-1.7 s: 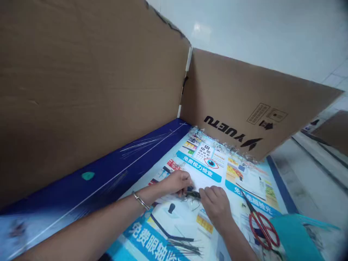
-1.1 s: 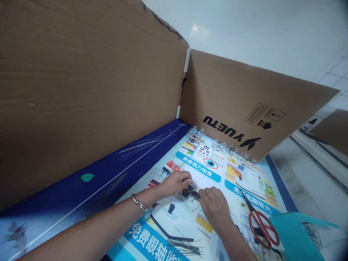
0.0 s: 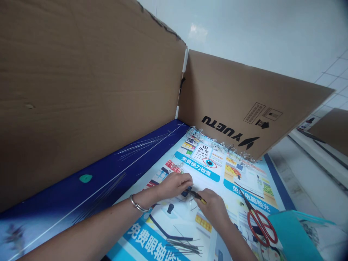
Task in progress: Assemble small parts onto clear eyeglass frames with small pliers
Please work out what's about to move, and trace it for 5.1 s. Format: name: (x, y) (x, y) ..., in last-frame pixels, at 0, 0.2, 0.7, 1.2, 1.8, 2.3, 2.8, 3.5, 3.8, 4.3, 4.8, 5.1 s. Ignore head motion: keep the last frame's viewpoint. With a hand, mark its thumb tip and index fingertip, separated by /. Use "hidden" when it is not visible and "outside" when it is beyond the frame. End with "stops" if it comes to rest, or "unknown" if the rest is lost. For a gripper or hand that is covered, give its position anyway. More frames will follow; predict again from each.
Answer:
small yellow-handled pliers: (198, 196) (197, 194) (200, 192) (202, 189) (203, 189) (203, 189) (203, 190) (206, 196) (205, 196) (204, 196) (206, 187) (205, 186)
thin bent wire frame piece: (189, 189) (188, 185) (188, 182) (185, 181) hidden hidden hidden hidden hidden hidden hidden hidden
thin bent wire frame piece: hidden hidden hidden hidden hidden hidden hidden (185, 190) (186, 190) (188, 186) (195, 178) (194, 180)
left hand: (191, 183)/(191, 186) (190, 180)/(189, 184) (189, 177)/(188, 182) (182, 180)/(181, 185) (174, 183)/(172, 187) (184, 192)/(186, 191) (183, 190)/(184, 192) (181, 190)/(180, 194) (181, 190)/(182, 194) (191, 179)/(189, 182) (196, 169)/(194, 172) (195, 171)/(194, 174)
right hand: (198, 199)/(197, 198) (199, 196)/(198, 192) (203, 194)/(200, 190) (204, 192)/(203, 187) (204, 191)/(203, 186) (204, 191)/(202, 187) (204, 194)/(203, 189) (205, 201)/(204, 195) (205, 200)/(204, 195) (205, 198)/(203, 194) (209, 189)/(208, 185) (209, 190)/(208, 184)

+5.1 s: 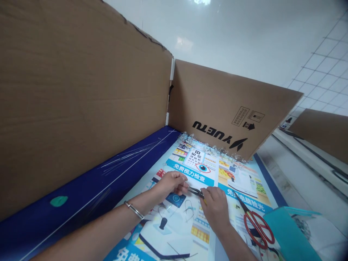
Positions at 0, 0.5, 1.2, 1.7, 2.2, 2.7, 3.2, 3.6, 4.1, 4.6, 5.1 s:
small yellow-handled pliers: (199, 193) (195, 196) (195, 197) (195, 198) (195, 198) (196, 198) (197, 201) (198, 200) (198, 197) (192, 200) (191, 202)
thin bent wire frame piece: (186, 187) (185, 193) (184, 194) (185, 195) (185, 194) (186, 192) (187, 192) (187, 191) (186, 191) (183, 198) (181, 199)
left hand: (187, 177)/(186, 181) (189, 182)/(188, 185) (190, 184)/(189, 186) (189, 184)/(189, 187) (189, 184)/(189, 187) (190, 183)/(190, 187) (190, 185)/(191, 190) (190, 184)/(192, 189) (190, 187)/(186, 194) (188, 190)/(185, 196) (187, 191)/(184, 198)
right hand: (203, 196)/(201, 190) (203, 200)/(198, 192) (204, 200)/(198, 193) (204, 201)/(198, 194) (202, 201)/(198, 194) (200, 201)/(198, 198) (198, 203)/(197, 201) (199, 201)/(198, 198) (201, 199)/(199, 194) (200, 202)/(195, 197) (199, 203)/(194, 197)

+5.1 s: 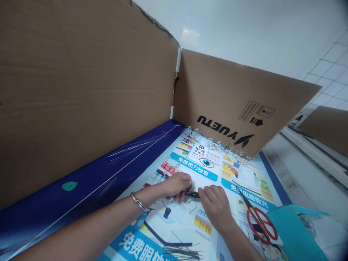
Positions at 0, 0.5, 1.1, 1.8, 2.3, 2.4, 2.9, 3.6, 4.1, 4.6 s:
small yellow-handled pliers: (195, 194) (195, 195) (196, 195) (197, 194) (197, 195) (198, 195) (199, 195) (204, 190) stops
thin bent wire frame piece: (186, 191) (186, 192) (186, 192) (188, 190) (188, 189) (189, 189) (189, 188) (192, 183) (190, 185) hidden
left hand: (192, 183)/(188, 190) (191, 184)/(189, 192) (193, 184)/(189, 190) (195, 181)/(191, 187) (193, 181)/(191, 189) (193, 182)/(192, 189) (192, 182)/(191, 186) (195, 178)/(192, 184) (188, 184)/(185, 189) (183, 188)/(181, 192)

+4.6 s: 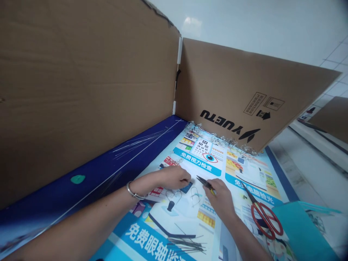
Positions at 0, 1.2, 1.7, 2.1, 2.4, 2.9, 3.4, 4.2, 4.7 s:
small yellow-handled pliers: (207, 185) (207, 185) (207, 186) (209, 185) (215, 184) (219, 187) (219, 183) (210, 181) (210, 182)
thin bent wire frame piece: hidden hidden (192, 192) (196, 181) (202, 178) (212, 182) (208, 174) (200, 176) (200, 177)
left hand: (186, 182)/(184, 186) (180, 193)/(180, 196) (183, 192)/(183, 196) (193, 178)/(195, 183) (198, 176)/(202, 179) (212, 181)/(214, 182) (208, 170)/(208, 174) (202, 169)/(203, 172) (202, 169)/(202, 173)
right hand: (207, 187)/(206, 183) (207, 188)/(205, 183) (206, 188)/(205, 183) (208, 187)/(206, 182) (213, 185)/(211, 185) (215, 187)/(214, 190) (218, 184)/(216, 184) (215, 185)/(215, 181) (215, 184)/(214, 180)

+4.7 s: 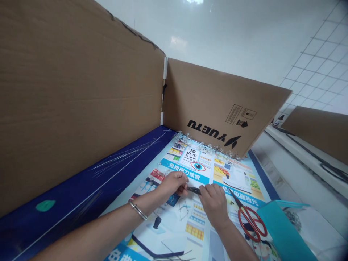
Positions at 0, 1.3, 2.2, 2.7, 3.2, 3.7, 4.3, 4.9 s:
right hand: (201, 193)/(200, 188) (202, 193)/(200, 189) (201, 192)/(200, 188) (202, 192)/(200, 189) (201, 194)/(200, 191) (197, 197)/(199, 200) (199, 193)/(199, 191) (200, 194)/(196, 188)

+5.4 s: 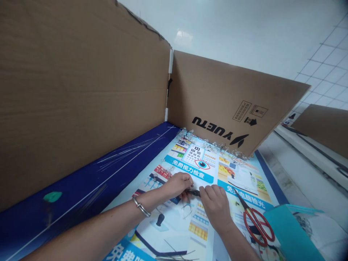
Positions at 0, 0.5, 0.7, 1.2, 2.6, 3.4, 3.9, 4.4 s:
small yellow-handled pliers: (196, 193) (196, 193) (197, 193) (197, 193) (199, 195) (201, 194) (201, 193) (203, 192)
thin bent wire frame piece: (189, 189) (188, 189) (188, 189) (189, 190) (191, 189) (188, 176) hidden hidden
left hand: (193, 182)/(193, 187) (194, 182)/(193, 188) (193, 183)/(193, 188) (193, 183)/(192, 189) (193, 184)/(194, 190) (188, 174)/(189, 180) (171, 194)/(174, 197) (184, 202)/(184, 202)
right hand: (204, 194)/(200, 189) (205, 194)/(200, 188) (205, 194)/(200, 189) (204, 194)/(200, 189) (200, 198)/(203, 200) (201, 195)/(200, 192) stops

